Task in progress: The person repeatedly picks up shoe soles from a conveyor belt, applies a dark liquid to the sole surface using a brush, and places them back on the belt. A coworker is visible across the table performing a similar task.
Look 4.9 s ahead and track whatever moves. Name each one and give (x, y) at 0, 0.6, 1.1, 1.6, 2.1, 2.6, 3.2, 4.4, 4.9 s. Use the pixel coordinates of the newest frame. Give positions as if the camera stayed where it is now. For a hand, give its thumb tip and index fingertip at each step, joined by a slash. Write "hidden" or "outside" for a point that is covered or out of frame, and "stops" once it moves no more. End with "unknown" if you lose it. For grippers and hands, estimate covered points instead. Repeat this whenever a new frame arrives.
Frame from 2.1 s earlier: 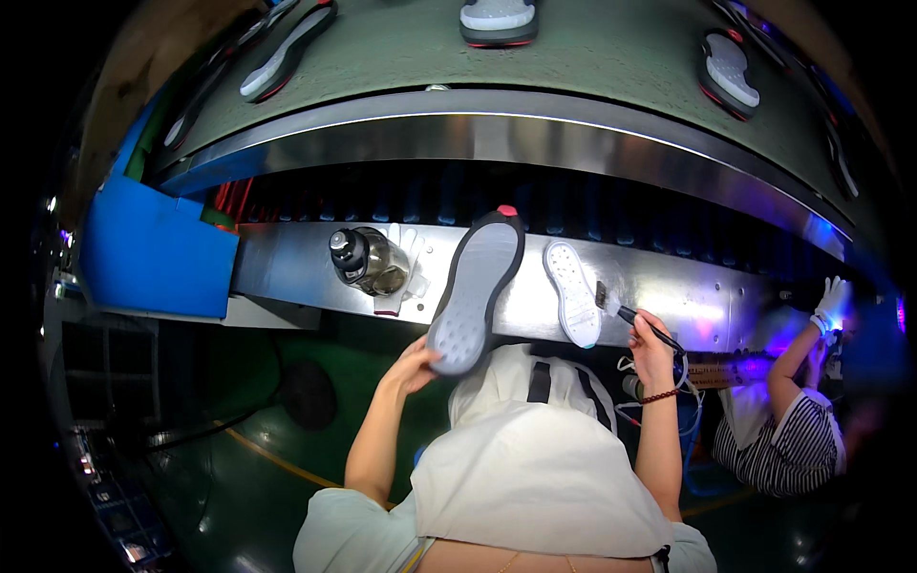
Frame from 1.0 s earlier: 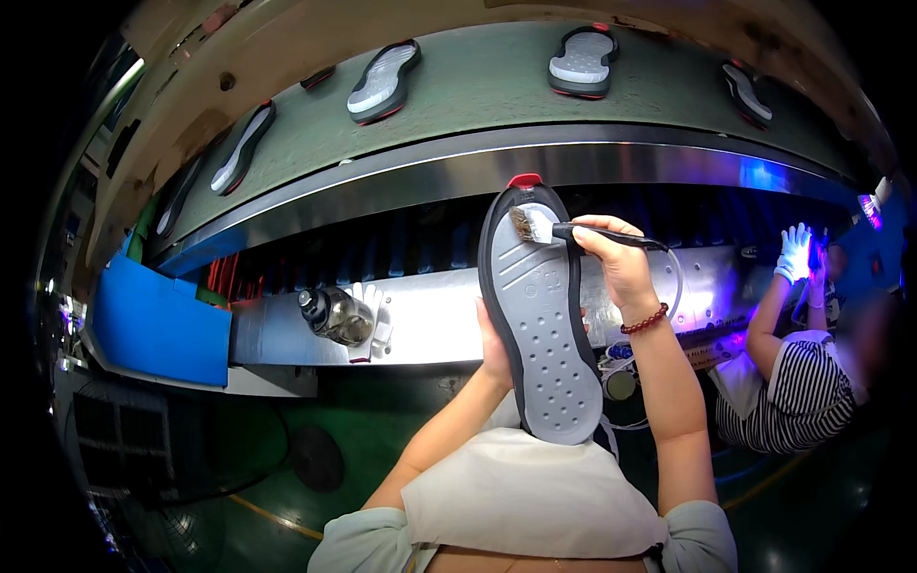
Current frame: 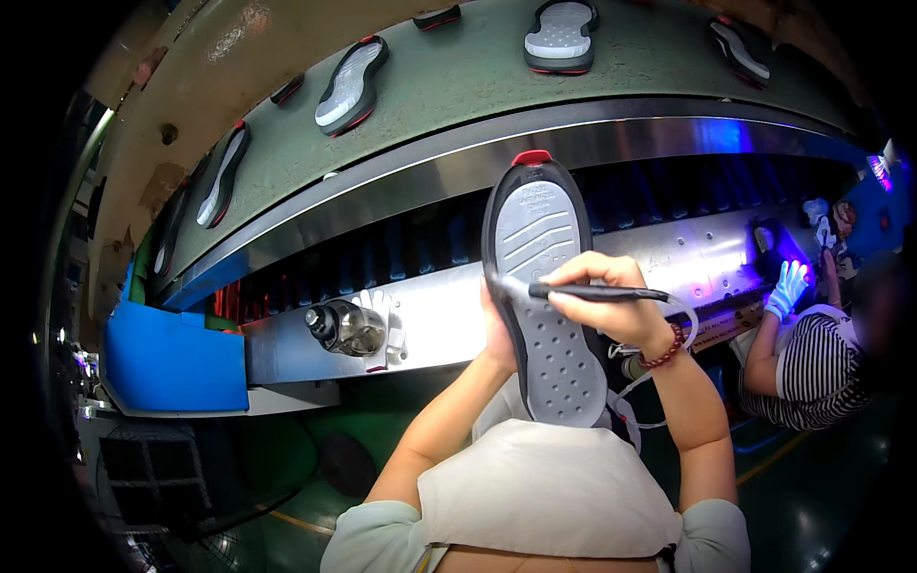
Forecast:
grey and black shoe sole with red tip: (546, 291) (522, 244) (483, 217) (465, 209) (516, 190) (575, 244) (561, 311) (528, 273) (511, 276)
black-handled glue brush with hose: (576, 292) (586, 291) (596, 298) (612, 308) (592, 321) (620, 346) (632, 338) (611, 272) (609, 314)
left hand: (475, 275)/(551, 265) (437, 239)/(523, 207) (397, 226)/(491, 168) (377, 217)/(469, 154) (440, 261)/(501, 224) (495, 260)/(540, 254) (515, 264)/(548, 280) (442, 247)/(529, 226) (421, 252)/(488, 214)
right hand: (564, 294)/(557, 280) (580, 303)/(573, 282) (589, 311)/(582, 289) (605, 330)/(597, 309) (595, 334)/(589, 313) (611, 361)/(598, 343) (631, 355)/(617, 342) (600, 281)/(592, 261) (594, 344)/(585, 324)

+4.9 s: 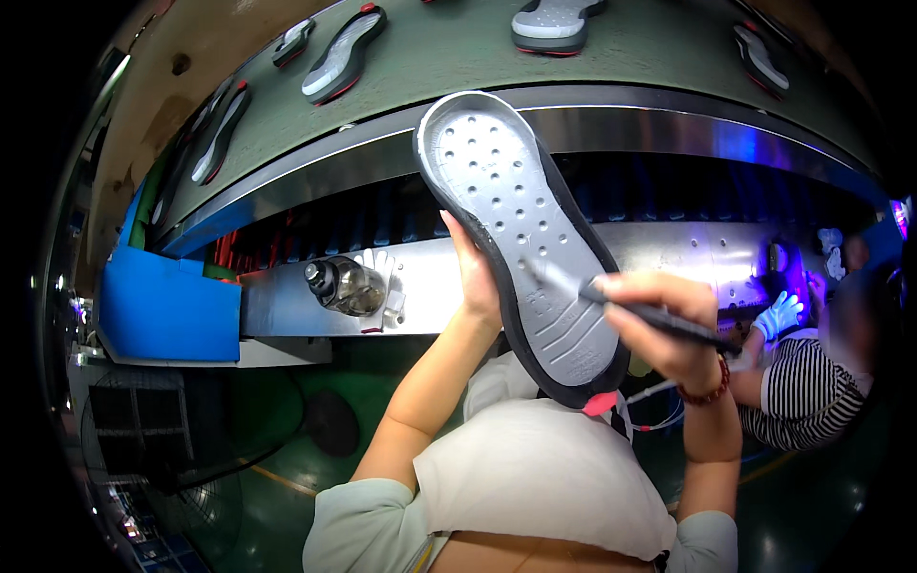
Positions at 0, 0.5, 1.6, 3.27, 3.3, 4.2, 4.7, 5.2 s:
grey and black shoe sole with red tip: (524, 251) (483, 219) (537, 158) (603, 240) (603, 247) (559, 278) (535, 282) (534, 278)
black-handled glue brush with hose: (623, 304) (607, 360) (578, 341) (628, 356) (630, 340) (631, 328) (627, 345) (642, 352)
left hand: (434, 215)/(509, 185) (384, 201)/(445, 152) (451, 231)/(524, 199) (531, 208)/(569, 227) (535, 209)/(571, 228) (497, 241)/(522, 254) (450, 256)/(480, 256) (445, 267)/(477, 266)
right hand: (603, 333)/(598, 311) (603, 363)/(597, 345) (574, 341)/(571, 317) (618, 360)/(608, 349) (620, 352)/(610, 341) (631, 349)/(617, 343) (629, 354)/(618, 346) (631, 360)/(623, 339)

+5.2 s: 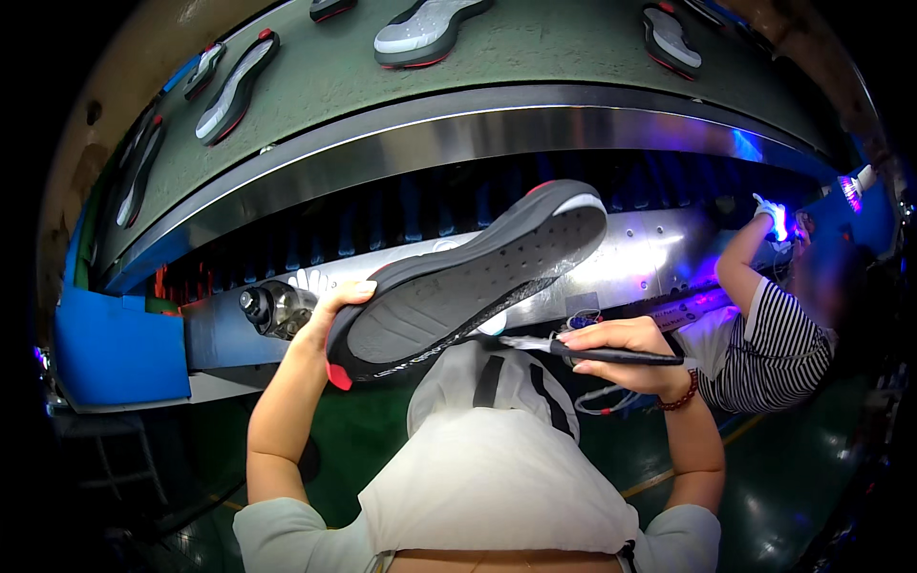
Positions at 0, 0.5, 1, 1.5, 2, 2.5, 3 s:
grey and black shoe sole with red tip: (467, 286) (521, 275) (585, 282) (616, 276) (620, 259) (719, 62) (719, 62)
black-handled glue brush with hose: (590, 352) (591, 286) (642, 301) (683, 273) (668, 348) (652, 358) (537, 321)
left hand: (370, 290)/(406, 280) (458, 271)/(496, 277) (547, 260)/(574, 278) (581, 262)/(602, 278) (574, 242)/(580, 252) (736, 124)/(735, 134) (376, 391)/(374, 389)
right hand: (580, 362)/(568, 342) (590, 284)/(586, 275) (649, 294)/(642, 288) (674, 267)/(680, 261) (704, 344)/(672, 342) (677, 363)/(654, 350) (551, 322)/(538, 315)

